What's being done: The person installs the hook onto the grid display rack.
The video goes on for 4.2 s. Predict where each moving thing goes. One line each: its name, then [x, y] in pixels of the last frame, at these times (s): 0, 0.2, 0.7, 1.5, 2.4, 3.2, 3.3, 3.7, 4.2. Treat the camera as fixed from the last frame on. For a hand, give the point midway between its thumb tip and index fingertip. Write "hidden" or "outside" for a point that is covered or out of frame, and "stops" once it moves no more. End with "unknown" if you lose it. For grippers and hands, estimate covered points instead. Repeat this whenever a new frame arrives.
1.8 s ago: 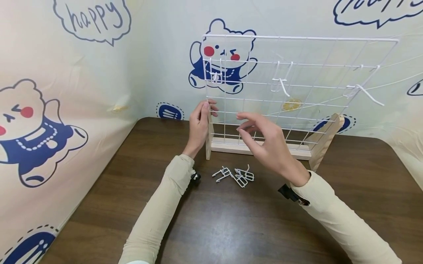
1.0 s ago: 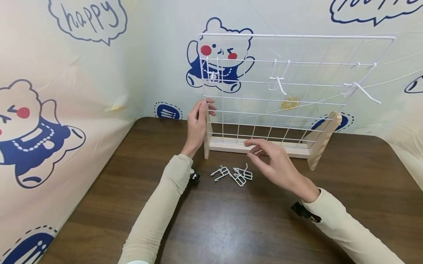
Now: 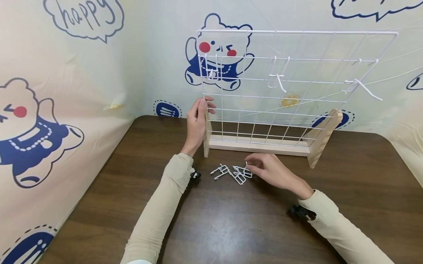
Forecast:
white wire hook: [245, 172] [244, 171] [243, 168] [248, 160] [267, 149] [284, 143] [286, 143] [295, 140] [305, 136]
right hand: [240, 165] [239, 165] [236, 165] [241, 156] [259, 146] [279, 142] [280, 141] [291, 139] [301, 136]

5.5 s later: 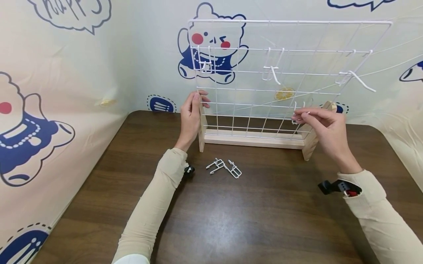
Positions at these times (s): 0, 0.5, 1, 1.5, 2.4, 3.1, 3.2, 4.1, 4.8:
right hand: [296, 114] [288, 126] [289, 126] [274, 135] [244, 153] [227, 160] [225, 162] [223, 169] [225, 166]

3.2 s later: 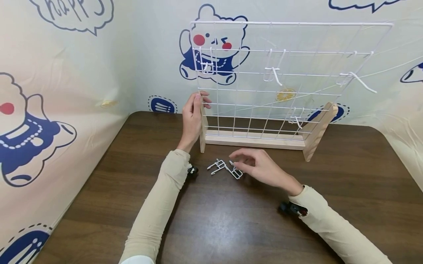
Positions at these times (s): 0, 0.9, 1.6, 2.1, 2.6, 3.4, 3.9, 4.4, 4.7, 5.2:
white wire hook: [235, 171] [234, 172] [236, 168] [238, 164] [241, 157] [250, 143] [254, 130] [250, 116] [249, 106] [250, 95]
right hand: [226, 162] [224, 170] [227, 167] [230, 162] [233, 156] [245, 143] [249, 132] [242, 119] [240, 109] [240, 99]

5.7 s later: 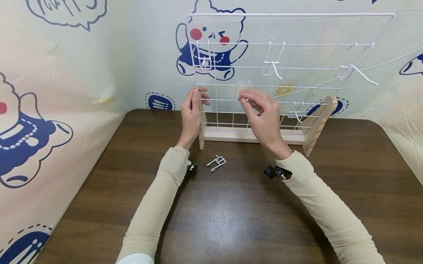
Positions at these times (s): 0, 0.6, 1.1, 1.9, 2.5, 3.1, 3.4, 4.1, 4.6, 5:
right hand: [235, 98] [235, 106] [240, 112] [224, 134] [211, 149] [211, 160] [212, 167] [214, 164] [215, 161] [215, 159]

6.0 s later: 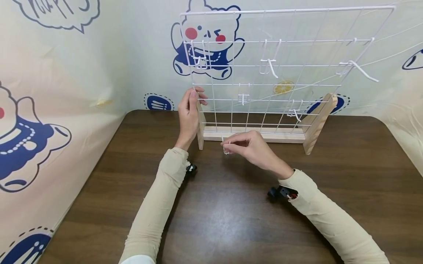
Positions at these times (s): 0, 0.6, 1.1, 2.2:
white wire hook: [227, 146] [247, 133] [257, 125] [258, 124]
right hand: [217, 147] [236, 138] [246, 130] [247, 134]

